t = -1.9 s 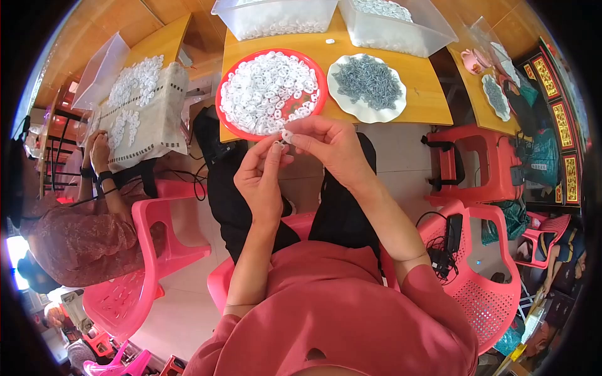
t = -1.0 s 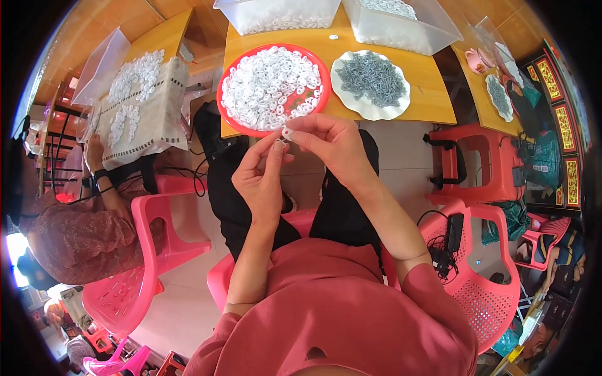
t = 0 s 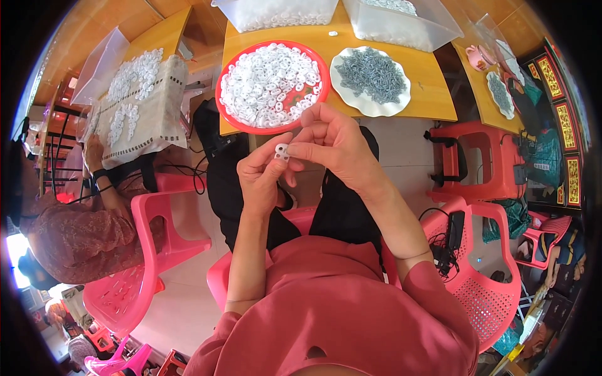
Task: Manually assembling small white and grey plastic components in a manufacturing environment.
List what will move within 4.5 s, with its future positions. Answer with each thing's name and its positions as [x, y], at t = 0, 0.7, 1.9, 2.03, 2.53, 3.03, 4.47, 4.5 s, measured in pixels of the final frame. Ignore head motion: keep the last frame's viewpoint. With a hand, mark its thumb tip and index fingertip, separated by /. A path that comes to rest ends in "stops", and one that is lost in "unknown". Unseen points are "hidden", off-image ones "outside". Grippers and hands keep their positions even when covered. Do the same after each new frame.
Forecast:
left hand: [287, 158]/[290, 135] [281, 151]/[283, 132] [267, 155]/[281, 141] [267, 153]/[284, 140] [271, 143]/[288, 132] [268, 147]/[279, 129] [273, 152]/[286, 137] [272, 152]/[287, 137]
right hand: [297, 150]/[305, 130] [293, 146]/[288, 153] [281, 164]/[291, 154] [281, 163]/[292, 155] [285, 153]/[298, 149] [286, 142]/[279, 156] [283, 160]/[296, 156] [284, 160]/[296, 155]

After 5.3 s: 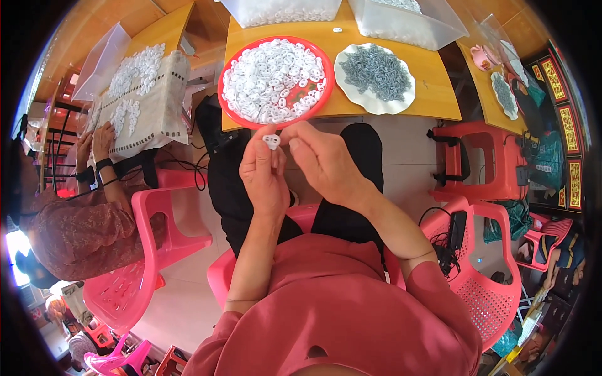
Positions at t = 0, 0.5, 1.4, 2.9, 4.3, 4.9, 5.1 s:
small white plastic insert: hidden hidden hidden hidden [301, 84] [301, 128] [299, 128]
left hand: [259, 141]/[274, 125] [269, 147]/[280, 125] [184, 328]/[167, 306] [295, 353]/[296, 349] [304, 94]/[299, 89] [302, 131]/[300, 121] [300, 132]/[299, 123]
right hand: [291, 149]/[293, 144] [293, 143]/[292, 156] [336, 104]/[334, 108] [325, 82]/[327, 81] [375, 85]/[375, 84] [371, 85]/[372, 87] [375, 83]/[377, 83]

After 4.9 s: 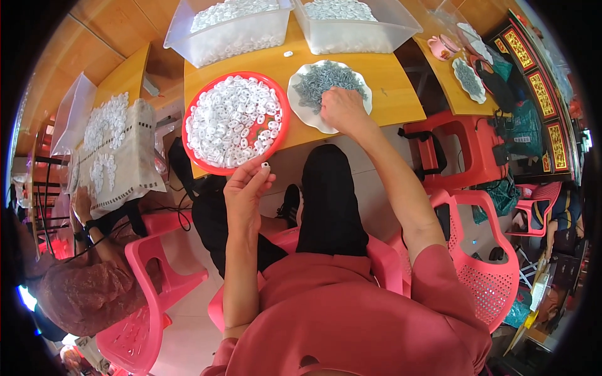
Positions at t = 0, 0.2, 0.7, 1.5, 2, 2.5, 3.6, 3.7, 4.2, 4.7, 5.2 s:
small white plastic insert: [265, 165] [264, 166] [264, 165] [262, 166] [264, 169] [266, 170] [251, 169] [251, 168] [246, 171] [249, 175] [252, 176]
left hand: [267, 169]/[264, 159] [265, 171]/[263, 160] [264, 169]/[262, 157] [260, 170]/[262, 158] [264, 171]/[262, 162] [268, 174]/[265, 166] [251, 172]/[248, 165] [251, 172]/[248, 165] [245, 176]/[242, 167] [250, 179]/[245, 170] [255, 178]/[249, 169]
right hand: [329, 105]/[331, 106] [332, 103]/[335, 102] [282, 162]/[276, 153] [281, 164]/[272, 147] [280, 163]/[284, 149] [278, 165]/[290, 156] [264, 118]/[266, 118] [264, 116]/[267, 117] [266, 158]/[263, 162] [270, 166]/[265, 166] [267, 172]/[261, 169]

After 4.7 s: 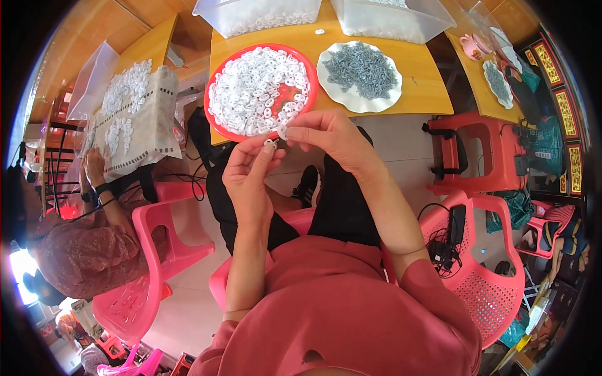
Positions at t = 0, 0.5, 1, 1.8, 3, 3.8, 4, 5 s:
small white plastic insert: [270, 143] [273, 144] [280, 156] [275, 158] hidden hidden hidden hidden
white oval plastic shell: [282, 133] [277, 138] [284, 148] [272, 151] [266, 154] [255, 153] [272, 164] hidden
left hand: [270, 147]/[267, 137] [276, 146]/[271, 137] [288, 161]/[286, 134] [270, 157]/[277, 137] [256, 154]/[275, 138] [258, 154]/[263, 138] [252, 153]/[255, 131] [272, 148]/[268, 134]
right hand: [293, 134]/[288, 135] [289, 140]/[283, 137] [296, 149]/[287, 148] [284, 154]/[278, 157] [270, 163]/[276, 150] [269, 149]/[266, 167] [281, 157]/[286, 173] [292, 88]/[286, 92]

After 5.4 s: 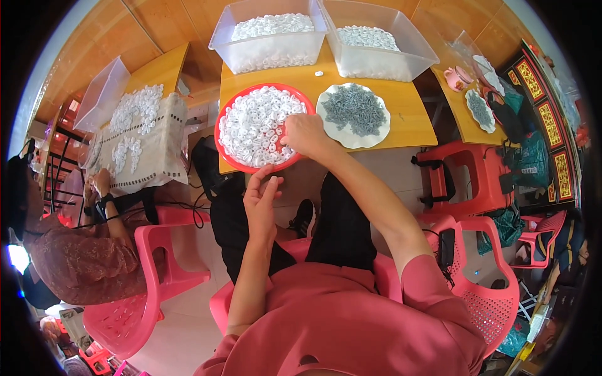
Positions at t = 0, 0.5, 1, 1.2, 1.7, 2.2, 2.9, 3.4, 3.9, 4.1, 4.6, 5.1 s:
small white plastic insert: hidden [263, 170] [277, 180] [273, 177] [284, 178] [269, 176] stops
small grey metal spring: hidden hidden hidden hidden [343, 121] [276, 175] [277, 179] stops
left hand: [276, 179]/[272, 166] [264, 177]/[266, 168] [272, 180]/[276, 177] [269, 180]/[273, 176] [282, 180]/[283, 171] [266, 178]/[267, 171] stops
right hand: [287, 139]/[296, 133] [269, 169]/[272, 173] [343, 123]/[347, 122] [347, 121]/[350, 120] [348, 124]/[345, 119] [287, 174]/[282, 169] [288, 179]/[285, 169] [286, 180]/[285, 170] [286, 181]/[284, 169] stops

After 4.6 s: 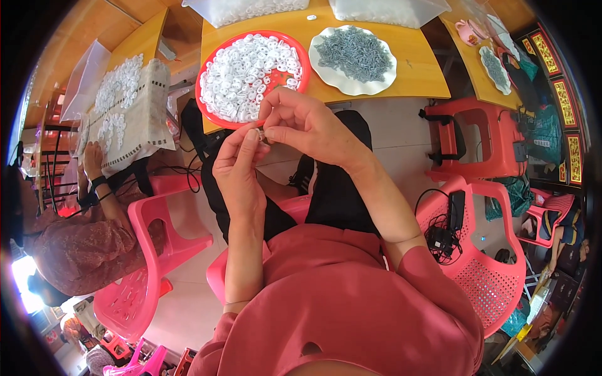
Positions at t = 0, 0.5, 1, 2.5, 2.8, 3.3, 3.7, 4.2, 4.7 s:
right hand: [272, 135]/[269, 120] [269, 137]/[266, 124] [272, 133]/[266, 124] [276, 84]/[275, 82] [267, 89]/[269, 87] [261, 89]/[266, 88] [267, 120]/[263, 121] [272, 122]/[259, 108] [270, 127]/[261, 114]

